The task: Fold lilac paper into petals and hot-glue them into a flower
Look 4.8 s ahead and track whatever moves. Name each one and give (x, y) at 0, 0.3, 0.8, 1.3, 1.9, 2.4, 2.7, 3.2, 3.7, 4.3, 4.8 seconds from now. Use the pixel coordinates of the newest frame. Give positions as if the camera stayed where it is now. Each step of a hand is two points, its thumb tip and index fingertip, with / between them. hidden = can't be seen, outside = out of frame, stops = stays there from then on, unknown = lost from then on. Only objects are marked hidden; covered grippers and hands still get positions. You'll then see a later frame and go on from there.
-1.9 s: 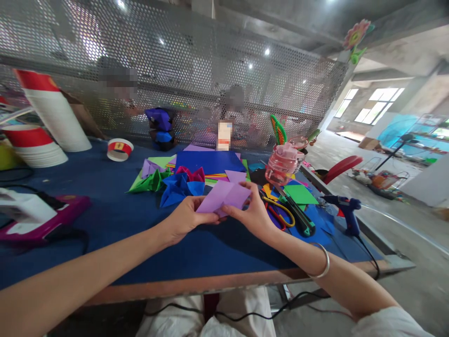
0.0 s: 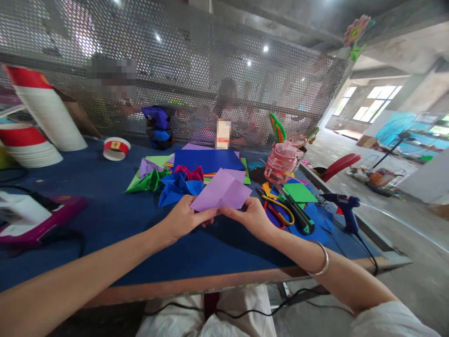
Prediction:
partly folded lilac origami paper: (222, 192) (222, 191) (220, 188) (223, 192) (223, 203) (219, 222) (221, 221) (223, 225) stops
left hand: (223, 212)/(217, 215) (223, 212)/(216, 215) (220, 207)/(212, 213) (224, 214)/(217, 218) (215, 223)/(218, 210) (209, 240)/(218, 252) (216, 241)/(220, 246) (216, 234)/(213, 241) (216, 232)/(213, 237) (216, 232)/(212, 235) (213, 231)/(213, 227)
right hand: (222, 210)/(222, 208) (222, 209)/(225, 212) (227, 203)/(232, 209) (224, 205)/(224, 207) (224, 215)/(229, 218) (222, 234)/(231, 222) (225, 232)/(227, 202) (239, 242)/(218, 249) (239, 244)/(218, 251) (238, 244)/(219, 254) (238, 244)/(215, 248)

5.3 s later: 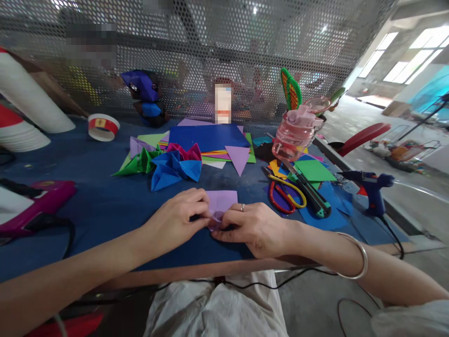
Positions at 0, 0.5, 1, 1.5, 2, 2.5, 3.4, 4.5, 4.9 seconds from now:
left hand: (211, 215)/(208, 222) (209, 213)/(204, 224) (208, 215)/(205, 224) (211, 239)/(210, 225) (200, 256)/(211, 224) (200, 266)/(211, 229) (200, 259)/(205, 226) (222, 238)/(224, 220) (195, 213)/(214, 213)
right hand: (237, 236)/(213, 238) (235, 241)/(213, 238) (235, 241)/(213, 237) (236, 240)/(212, 237) (234, 244)/(213, 239) (235, 246)/(213, 243) (235, 242)/(213, 240) (243, 189)/(226, 180) (240, 205)/(224, 208)

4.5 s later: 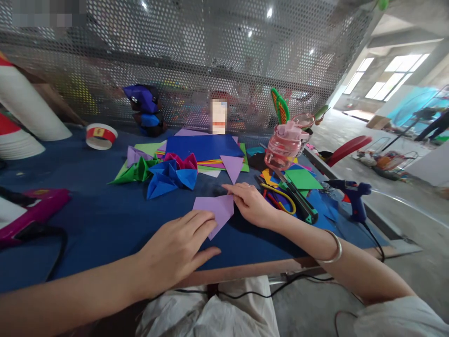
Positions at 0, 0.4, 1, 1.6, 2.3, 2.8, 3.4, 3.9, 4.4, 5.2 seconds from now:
partly folded lilac origami paper: (214, 213) (216, 209) (216, 218) (211, 216) (212, 214) (212, 213) (213, 214) (216, 215) (220, 217) (219, 225)
left hand: (216, 245)/(218, 227) (191, 220)/(209, 221) (197, 240)/(215, 238) (196, 249)/(215, 244) (203, 249)/(223, 238) (204, 256)/(222, 239) (205, 256)/(221, 240) (203, 257)/(220, 242) (205, 250)/(214, 240) (196, 240)/(203, 232)
right hand: (237, 197)/(221, 189) (234, 212)/(219, 216) (230, 237)/(224, 237) (214, 220)/(222, 220) (216, 222)/(222, 220) (215, 223)/(224, 211) (217, 223)/(222, 207) (232, 210)/(227, 203) (236, 204)/(226, 201) (238, 230)/(225, 237)

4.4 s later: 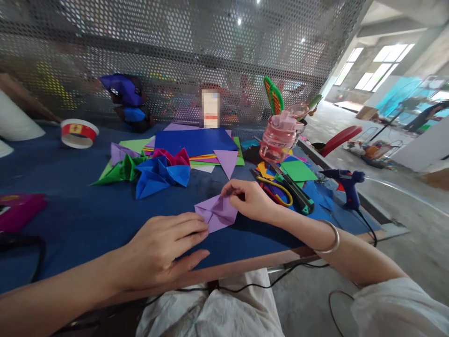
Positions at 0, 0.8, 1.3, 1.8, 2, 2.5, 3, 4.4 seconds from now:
partly folded lilac origami paper: (216, 213) (216, 222) (213, 221) (212, 222) (208, 221) (207, 220) (207, 220) (213, 216)
left hand: (202, 248)/(211, 238) (192, 239)/(199, 230) (194, 252)/(212, 238) (192, 260)/(211, 245) (194, 265)/(212, 247) (192, 266)/(213, 246) (191, 261)/(210, 246) (196, 271)/(220, 245)
right hand: (233, 200)/(222, 197) (236, 226)/(222, 233) (223, 236)/(217, 236) (225, 239)/(221, 242) (220, 231)/(222, 232) (212, 226)/(219, 224) (215, 223)/(219, 223) (213, 228)/(218, 198)

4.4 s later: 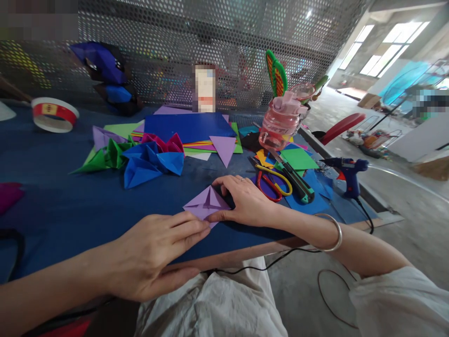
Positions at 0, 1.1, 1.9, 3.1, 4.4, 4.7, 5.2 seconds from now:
partly folded lilac origami paper: (208, 206) (207, 206) (208, 206) (207, 206) (205, 208) (205, 196) (184, 183)
left hand: (190, 262)/(215, 236) (191, 265)/(213, 235) (190, 267)/(213, 234) (189, 272)/(213, 231) (186, 258)/(211, 233) (183, 182)/(188, 176) (192, 177)/(197, 177)
right hand: (208, 218)/(214, 188) (211, 217)/(212, 189) (223, 207)/(210, 186) (210, 227)/(211, 179) (220, 203)/(217, 191) (212, 179)/(206, 177) (196, 165)/(190, 159)

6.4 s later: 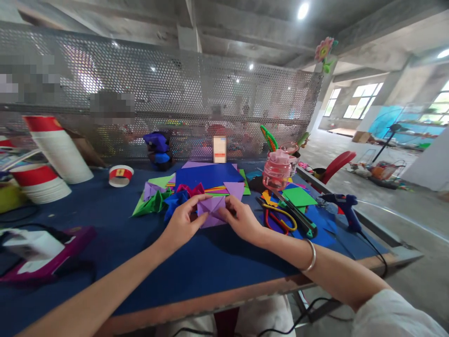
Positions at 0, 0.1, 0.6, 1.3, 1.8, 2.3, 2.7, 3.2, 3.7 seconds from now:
partly folded lilac origami paper: (211, 211) (211, 209) (208, 213) (212, 206) (215, 202) (210, 208) (209, 210) (201, 219) (211, 203)
left hand: (211, 212)/(212, 195) (209, 212)/(212, 197) (205, 200)/(204, 208) (206, 198)/(205, 203) (213, 205)/(215, 204) (214, 210)/(208, 213) (211, 210)/(209, 195) (209, 203)/(207, 209) (210, 208)/(207, 203)
right hand: (218, 210)/(221, 211) (214, 216)/(217, 214) (220, 216)/(224, 219) (220, 210)/(224, 217) (223, 207)/(227, 215) (215, 213)/(215, 208) (216, 218)/(216, 217) (215, 225)/(224, 228) (219, 211)/(219, 212)

